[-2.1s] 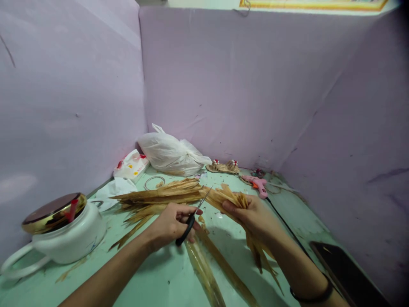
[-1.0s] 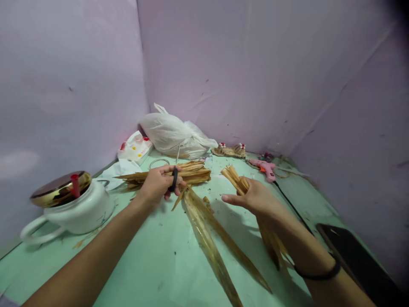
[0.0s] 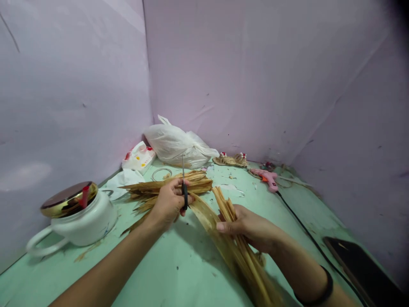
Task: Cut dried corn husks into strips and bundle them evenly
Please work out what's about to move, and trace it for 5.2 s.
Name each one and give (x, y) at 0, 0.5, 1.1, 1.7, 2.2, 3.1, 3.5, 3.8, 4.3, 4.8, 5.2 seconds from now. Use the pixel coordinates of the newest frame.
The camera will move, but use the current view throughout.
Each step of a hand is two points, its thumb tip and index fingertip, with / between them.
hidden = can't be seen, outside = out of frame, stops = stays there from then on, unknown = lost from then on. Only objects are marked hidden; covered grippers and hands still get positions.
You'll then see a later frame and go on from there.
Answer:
black-handled scissors: (184, 188) (191, 199) (197, 203) (199, 204) (197, 207) (189, 193) (173, 174) (203, 207) (208, 215) (206, 215) (174, 178)
bundle of corn husk strips: (240, 239) (258, 222) (259, 223) (266, 224) (264, 224) (255, 231) (247, 237) (229, 233) (259, 230) (257, 231) (259, 228)
long pale corn husk: (220, 237) (229, 182) (223, 191) (226, 194) (223, 202) hidden hidden hidden hidden hidden hidden
thin corn husk strip: hidden hidden hidden hidden hidden hidden (190, 174) (216, 220) (255, 217) (258, 224) (269, 232)
left hand: (198, 197)/(188, 185) (199, 204)/(197, 202) (200, 219)/(206, 204) (201, 220)/(206, 207) (198, 223)/(206, 205) (186, 201)/(189, 196) (189, 187)/(178, 171) (222, 222)/(210, 206) (211, 231)/(216, 222) (210, 230)/(217, 217) (178, 188)/(179, 176)
right hand: (217, 228)/(219, 226) (233, 189)/(238, 194) (227, 197)/(232, 197) (231, 203)/(236, 203) (230, 208)/(235, 209) (230, 192)/(236, 193) (225, 195)/(229, 200) (224, 198)/(220, 197) (231, 195)/(231, 195) (228, 201)/(231, 202) (235, 193)/(240, 195)

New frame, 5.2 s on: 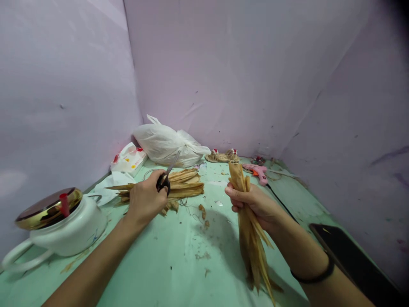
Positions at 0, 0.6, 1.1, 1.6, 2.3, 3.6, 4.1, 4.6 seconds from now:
black-handled scissors: (164, 178) (179, 182) (176, 187) (198, 205) (189, 198) (173, 188) (172, 184) (186, 197)
bundle of corn husk strips: (248, 222) (243, 228) (233, 232) (230, 240) (230, 237) (233, 234) (232, 232) (220, 246)
broad corn husk sheet: hidden (184, 182) (186, 220) (201, 233) (200, 229) (190, 211) (204, 217) (192, 250)
dark brown corn husk strip: hidden hidden hidden hidden hidden (143, 259) (154, 240) (148, 255)
left hand: (169, 188)/(170, 176) (169, 189)/(174, 181) (185, 198)/(179, 186) (207, 218)/(200, 203) (199, 214)/(192, 199) (178, 201)/(178, 191) (175, 194)/(174, 183) (192, 209)/(190, 194)
right hand: (224, 189)/(230, 191) (219, 194)/(228, 195) (211, 197)/(218, 196) (208, 208)/(214, 204) (216, 206)/(215, 200) (220, 204)/(227, 199) (222, 204)/(223, 200) (210, 226)/(214, 221)

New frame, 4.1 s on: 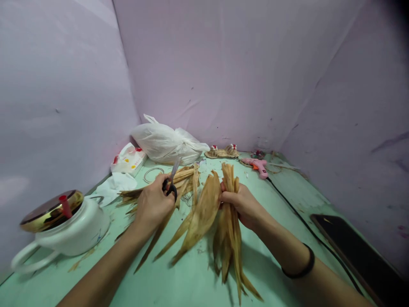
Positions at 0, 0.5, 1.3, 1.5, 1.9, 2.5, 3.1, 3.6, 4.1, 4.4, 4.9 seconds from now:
black-handled scissors: (171, 182) (184, 194) (177, 190) (181, 193) (178, 193) (186, 208) (190, 207) (186, 208) (186, 209) (188, 209) (192, 207)
bundle of corn husk strips: (231, 226) (218, 240) (237, 207) (231, 209) (229, 228) (258, 198) (257, 201) (259, 200) (253, 200) (248, 203) (251, 216)
broad corn husk sheet: (203, 213) (191, 245) (223, 237) (221, 237) (216, 230) (245, 200) (242, 205) (245, 199) (241, 200) (238, 204) (239, 214)
dark brown corn husk strip: (155, 237) (149, 252) stops
left hand: (174, 192)/(173, 182) (191, 206)/(188, 191) (191, 195)/(181, 188) (195, 202)/(185, 189) (192, 198)/(181, 185) (190, 218)/(199, 205) (194, 224)/(200, 208) (185, 224)/(197, 206) (187, 223)/(199, 206) (188, 227)/(201, 208) (197, 220)/(201, 214)
right hand: (220, 199)/(221, 196) (208, 221)/(213, 216) (226, 205)/(226, 194) (217, 204)/(219, 198) (209, 210)/(200, 202) (238, 187)/(238, 178) (235, 193)/(233, 184) (240, 186)/(238, 178) (233, 188)/(234, 181) (230, 193)/(227, 184) (222, 199)/(217, 193)

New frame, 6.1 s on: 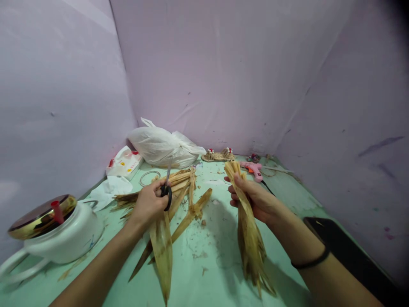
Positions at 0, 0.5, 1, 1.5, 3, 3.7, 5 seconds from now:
black-handled scissors: (166, 188) (178, 192) (196, 214) (196, 219) (193, 220) (186, 215) (167, 188)
bundle of corn husk strips: (248, 223) (247, 220) (231, 229) (231, 226) (243, 213) (247, 210) (214, 208)
narrow tan corn husk strip: (185, 222) (184, 206) (205, 237) (210, 231) (230, 218) (223, 203) hidden
short thin corn husk strip: (192, 187) (192, 187) (192, 187) (192, 187) (192, 187) (192, 187) (190, 195)
left hand: (177, 198)/(174, 186) (185, 209)/(185, 199) (208, 228)/(201, 210) (205, 229)/(200, 212) (196, 236)/(203, 222) (188, 229)/(197, 214) (176, 195)/(172, 185)
right hand: (226, 182)/(228, 183) (226, 191)/(232, 185) (215, 191)/(220, 190) (217, 191)/(224, 189) (214, 204)/(222, 200) (219, 202)/(222, 197) (196, 188)/(200, 185)

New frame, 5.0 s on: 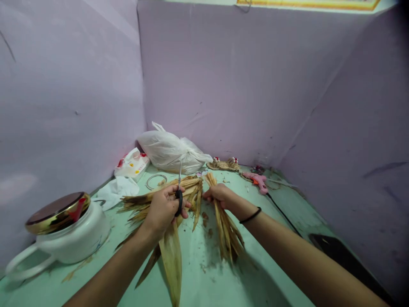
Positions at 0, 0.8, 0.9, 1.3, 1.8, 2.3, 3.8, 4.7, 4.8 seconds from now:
black-handled scissors: (180, 194) (196, 221) (196, 219) (193, 215) (201, 219) (198, 219) (162, 186) (198, 221) (195, 219)
bundle of corn husk strips: (222, 217) (263, 224) (263, 222) (265, 220) (264, 231) (262, 228) (244, 249) (277, 205) (271, 205)
tapered yellow corn husk: (171, 256) (171, 256) (171, 256) (171, 256) (171, 256) (171, 256) (181, 237) (240, 190) (237, 196)
short thin corn husk strip: (198, 203) (232, 211) (232, 211) (223, 212) (232, 212) (234, 214) hidden hidden hidden
left hand: (189, 202)/(184, 191) (200, 233)/(208, 225) (200, 233)/(208, 224) (198, 230)/(202, 213) (206, 238)/(212, 220) (202, 237)/(208, 220) (176, 193)/(169, 181) (200, 238)/(209, 220) (199, 234)/(207, 215)
right hand: (204, 196)/(209, 193) (233, 209)/(232, 206) (233, 209)/(231, 208) (237, 200)/(236, 197) (230, 205)/(234, 208) (229, 211)/(233, 215) (214, 211)/(216, 210) (252, 191)/(255, 189) (248, 192)/(251, 191)

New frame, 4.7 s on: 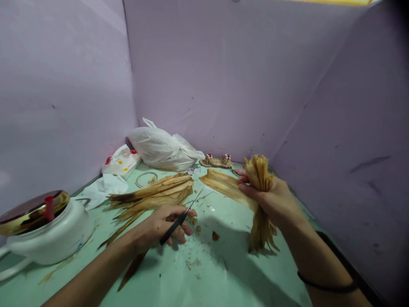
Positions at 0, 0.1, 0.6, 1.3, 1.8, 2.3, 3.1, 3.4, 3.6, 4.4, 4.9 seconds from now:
black-handled scissors: (182, 217) (180, 215) (180, 212) (181, 214) (181, 213) (182, 213) (174, 193) (191, 194) (182, 174) (165, 167) (162, 235)
bundle of corn husk strips: (261, 200) (256, 200) (250, 204) (251, 210) (249, 214) (249, 217) (252, 210) (259, 211) (263, 213) (253, 226) (265, 214)
tapered yellow corn husk: (225, 185) (221, 192) (218, 197) (219, 196) (216, 202) (216, 210) hidden hidden hidden hidden hidden
dark brown corn husk strip: (135, 267) (135, 267) (135, 267) (135, 267) (135, 267) (135, 267) (135, 267) (135, 267) (159, 227) (201, 182) (223, 189)
left hand: (182, 234)/(194, 216) (182, 230)/(194, 211) (183, 232)/(192, 209) (183, 232)/(193, 208) (183, 232)/(193, 210) (186, 233)/(192, 207) (171, 200)/(173, 193) (186, 201)/(186, 194) (181, 181)/(184, 175) (181, 170)/(171, 164) (150, 249)/(157, 245)
right hand: (238, 186)/(241, 185) (234, 187)/(237, 186) (226, 191)/(231, 191) (228, 191)/(233, 192) (222, 198)/(228, 198) (220, 204)/(230, 203) (238, 183)/(238, 178) (242, 186)/(239, 180) (244, 185)/(242, 181) (219, 210)/(222, 205) (234, 196)/(241, 197)

